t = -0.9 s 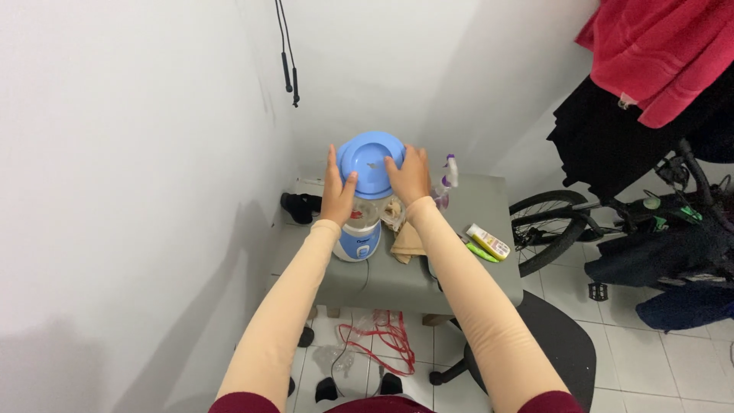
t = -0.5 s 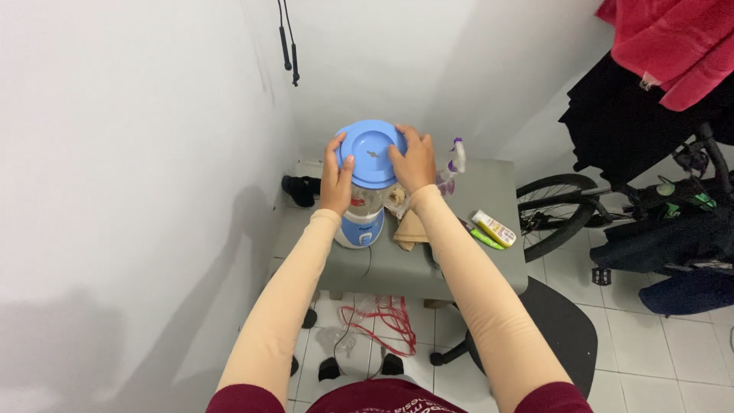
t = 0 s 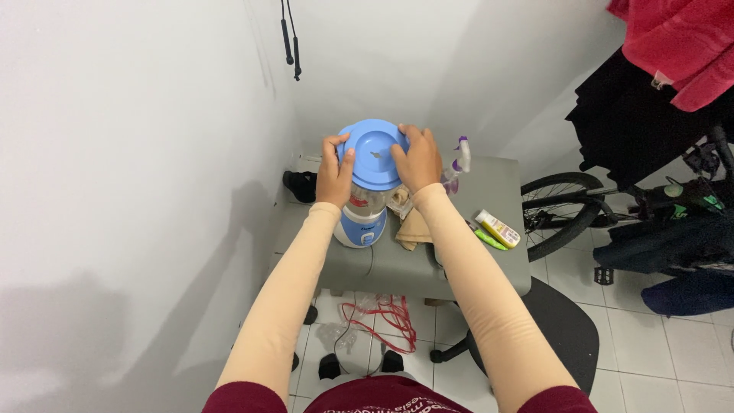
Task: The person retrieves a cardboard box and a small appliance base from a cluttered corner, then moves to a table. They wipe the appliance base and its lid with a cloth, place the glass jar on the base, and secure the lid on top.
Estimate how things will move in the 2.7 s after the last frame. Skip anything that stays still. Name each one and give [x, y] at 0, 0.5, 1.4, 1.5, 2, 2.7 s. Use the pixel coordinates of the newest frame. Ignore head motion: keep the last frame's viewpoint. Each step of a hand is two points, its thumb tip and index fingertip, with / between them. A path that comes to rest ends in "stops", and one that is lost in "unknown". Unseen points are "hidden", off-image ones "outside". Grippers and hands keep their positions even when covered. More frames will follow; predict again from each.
left hand: [350, 150]/[346, 140] [352, 148]/[345, 142] [349, 145]/[347, 138] [350, 146]/[345, 140] [347, 153]/[343, 143] [331, 162]/[338, 138]
right hand: [397, 149]/[402, 130] [397, 148]/[401, 129] [397, 144]/[400, 131] [396, 144]/[400, 131] [395, 145]/[400, 130] [414, 154]/[411, 150]

